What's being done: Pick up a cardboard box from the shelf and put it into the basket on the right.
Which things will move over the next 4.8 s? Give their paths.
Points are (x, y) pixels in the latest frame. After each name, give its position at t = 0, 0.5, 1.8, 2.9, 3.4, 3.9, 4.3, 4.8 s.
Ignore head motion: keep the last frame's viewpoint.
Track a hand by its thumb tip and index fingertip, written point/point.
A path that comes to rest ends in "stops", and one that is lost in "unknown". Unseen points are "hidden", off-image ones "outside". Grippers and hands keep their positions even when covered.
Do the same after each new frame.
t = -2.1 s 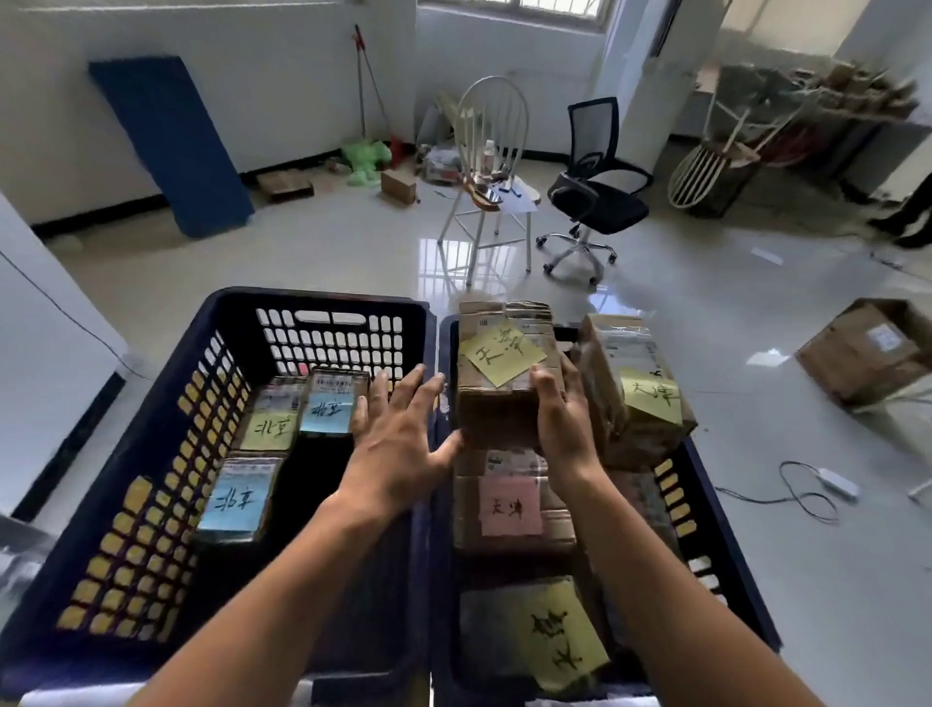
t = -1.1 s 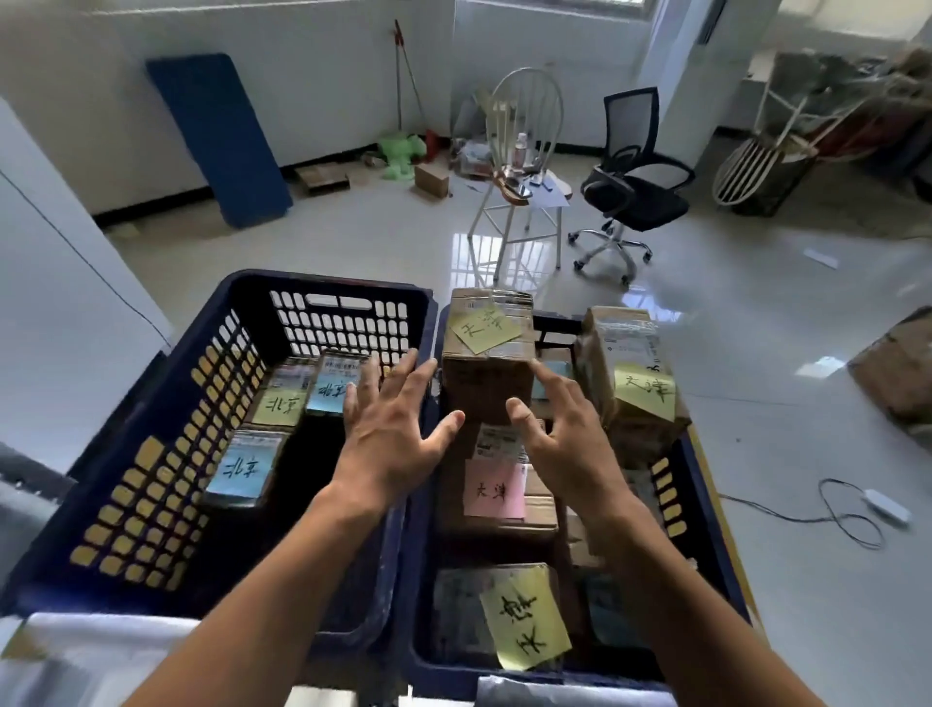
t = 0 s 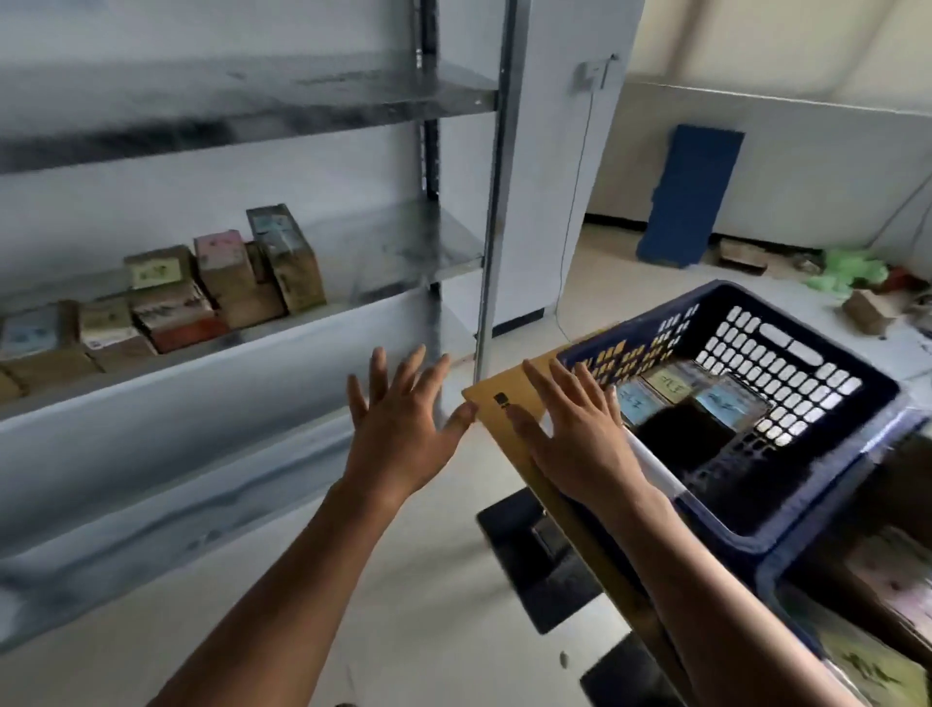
cardboard box with yellow Tianjin note: (160, 276) (160, 276) (148, 269) (168, 250) (437, 607) outside outside outside
left hand: (472, 400)/(446, 348) (144, 383)/(124, 355) (143, 275)/(134, 270) (160, 258)/(170, 225) (369, 467)/(447, 450) (680, 676)/(736, 619) (835, 567)/(856, 528) (871, 545)/(874, 501)
right hand: (513, 401)/(527, 353) (181, 382)/(207, 336) (161, 269)/(190, 255) (194, 276)/(217, 257) (433, 671)/(509, 658) outside outside outside

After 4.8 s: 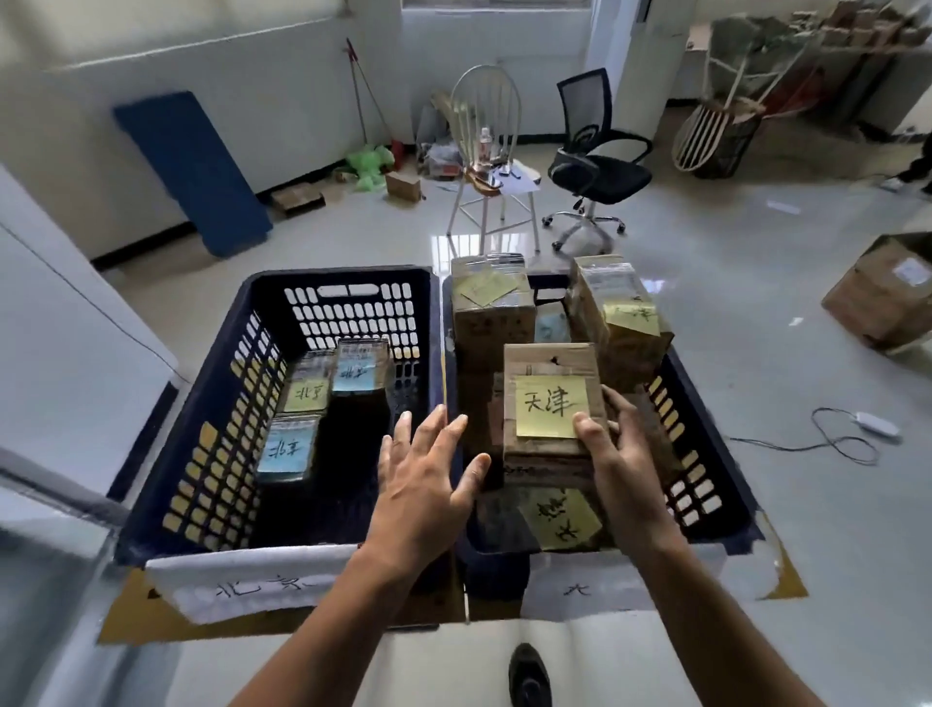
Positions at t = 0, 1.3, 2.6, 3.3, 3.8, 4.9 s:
cardboard box with yellow Tianjin note: (552, 413) (499, 384) stops
left hand: (482, 453)/(463, 407) (270, 521)/(234, 472) outside outside outside outside
right hand: (575, 412)/(591, 378) (296, 499)/(297, 421) outside outside outside outside

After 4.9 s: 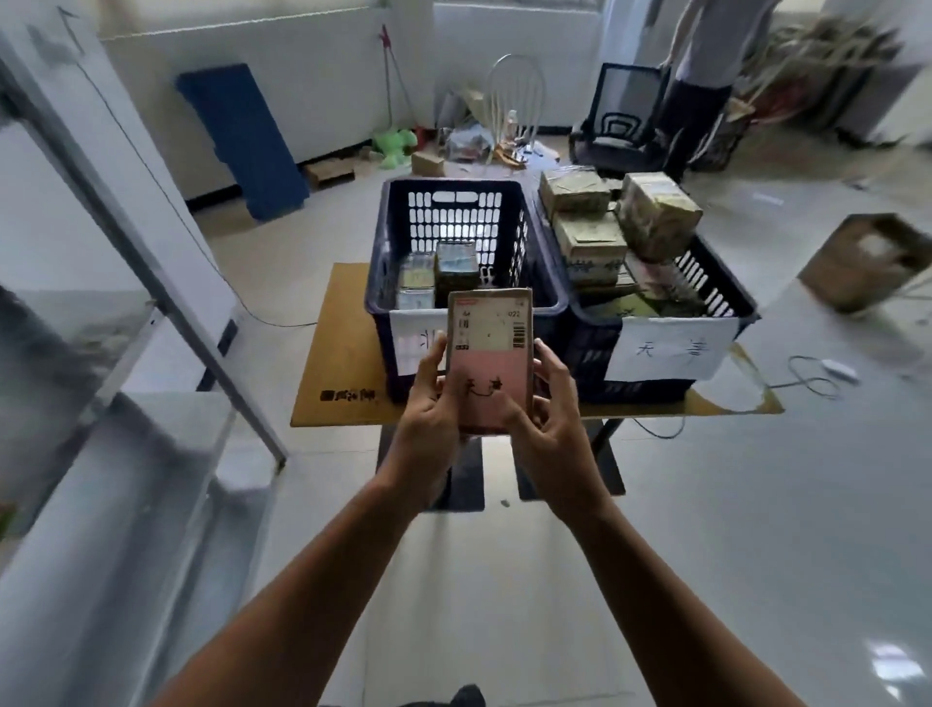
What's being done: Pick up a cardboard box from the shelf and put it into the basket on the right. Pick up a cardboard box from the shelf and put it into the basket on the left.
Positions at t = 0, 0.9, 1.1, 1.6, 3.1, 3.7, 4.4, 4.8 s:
small cardboard box with pink note: (489, 360) (708, 288) (699, 275) (686, 259) (679, 275) stops
left hand: (459, 369)/(455, 331) (647, 276)/(637, 243) (650, 251)/(639, 221) (682, 246)/(669, 230) (640, 252)/(610, 227) (388, 550)/(290, 548) outside outside
right hand: (494, 396)/(542, 331) (722, 289)/(742, 267) (710, 276)/(727, 250) (704, 253)/(708, 232) (666, 243)/(641, 219) (443, 468)/(373, 416) (48, 530)/outside outside

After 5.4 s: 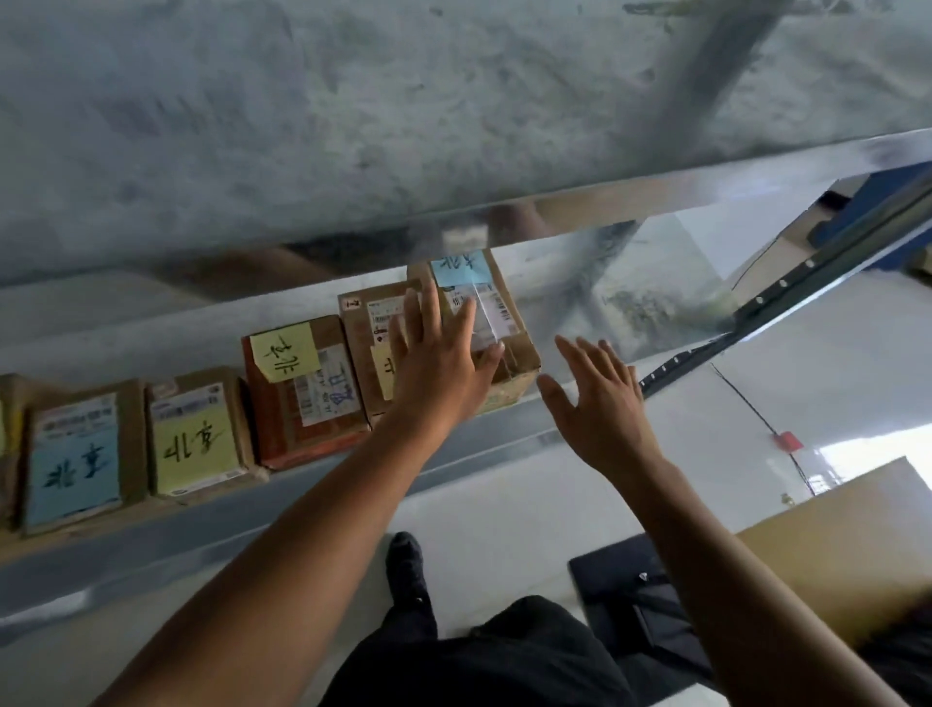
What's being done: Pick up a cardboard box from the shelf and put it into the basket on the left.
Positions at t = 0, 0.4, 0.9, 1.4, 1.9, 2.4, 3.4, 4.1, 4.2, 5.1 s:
long cardboard box with blue note: (482, 313) (482, 313) (516, 314) (593, 376) outside outside outside outside outside hidden
left hand: (498, 339)/(467, 290) (522, 330)/(493, 289) (527, 330)/(480, 286) (569, 422)/(551, 360) (917, 696)/(912, 614) outside outside outside outside outside/(520, 591)
right hand: (541, 374)/(559, 331) (555, 342)/(560, 319) (541, 330)/(534, 298) (601, 460)/(641, 380) outside outside outside outside outside outside/(698, 620)

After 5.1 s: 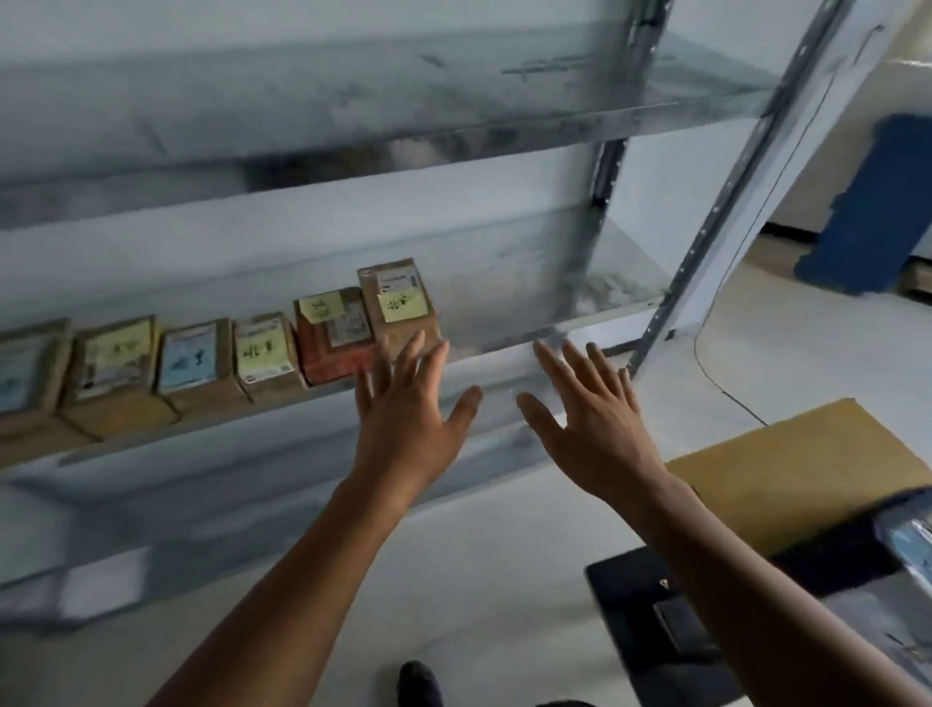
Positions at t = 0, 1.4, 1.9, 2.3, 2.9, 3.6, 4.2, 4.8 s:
cardboard box with yellow Beijing note: (400, 306) (400, 306) (426, 301) (463, 320) (716, 496) outside outside outside
left hand: (476, 385)/(443, 337) (421, 311)/(418, 291) (420, 291)/(410, 281) (438, 323)/(434, 290) (638, 416)/(667, 381) outside outside outside
right hand: (524, 392)/(539, 335) (446, 300)/(456, 295) (438, 296)/(447, 293) (455, 316)/(493, 309) (708, 535)/(792, 544) outside outside outside

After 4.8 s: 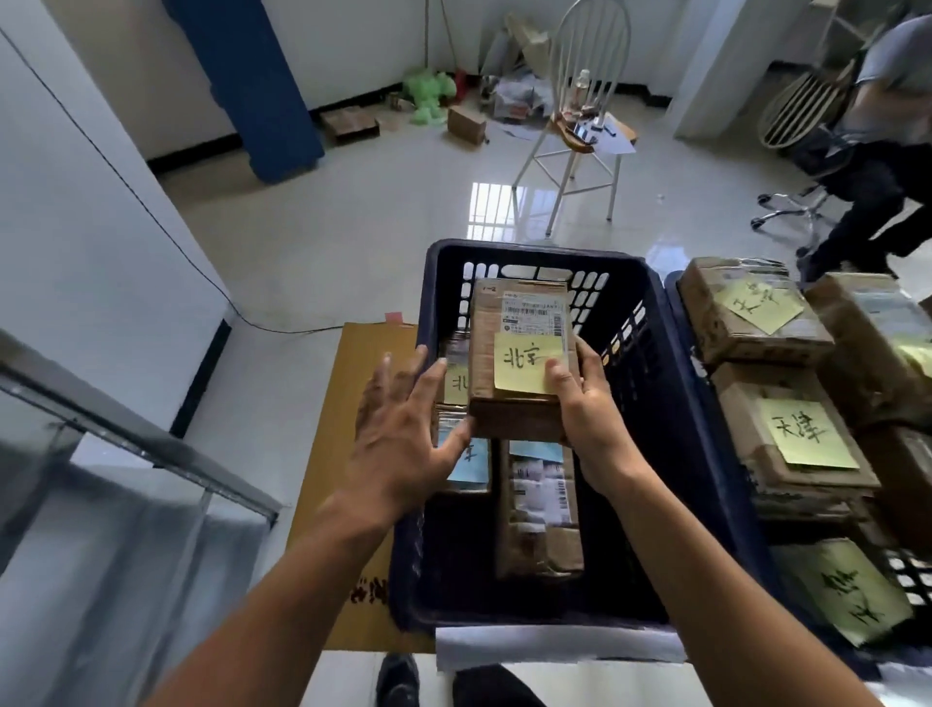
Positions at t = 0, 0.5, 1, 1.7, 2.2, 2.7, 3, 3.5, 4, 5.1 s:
cardboard box with yellow Beijing note: (523, 354) (483, 321) (481, 346) (478, 337) (478, 337) (478, 337) hidden hidden hidden hidden
left hand: (472, 416)/(442, 347) (478, 381)/(447, 324) (484, 384)/(457, 332) (479, 380)/(451, 331) (433, 420)/(398, 360) outside unknown
right hand: (544, 354)/(561, 328) (504, 329)/(517, 311) (510, 366)/(523, 329) (502, 370)/(517, 317) (468, 403)/(468, 339) outside unknown

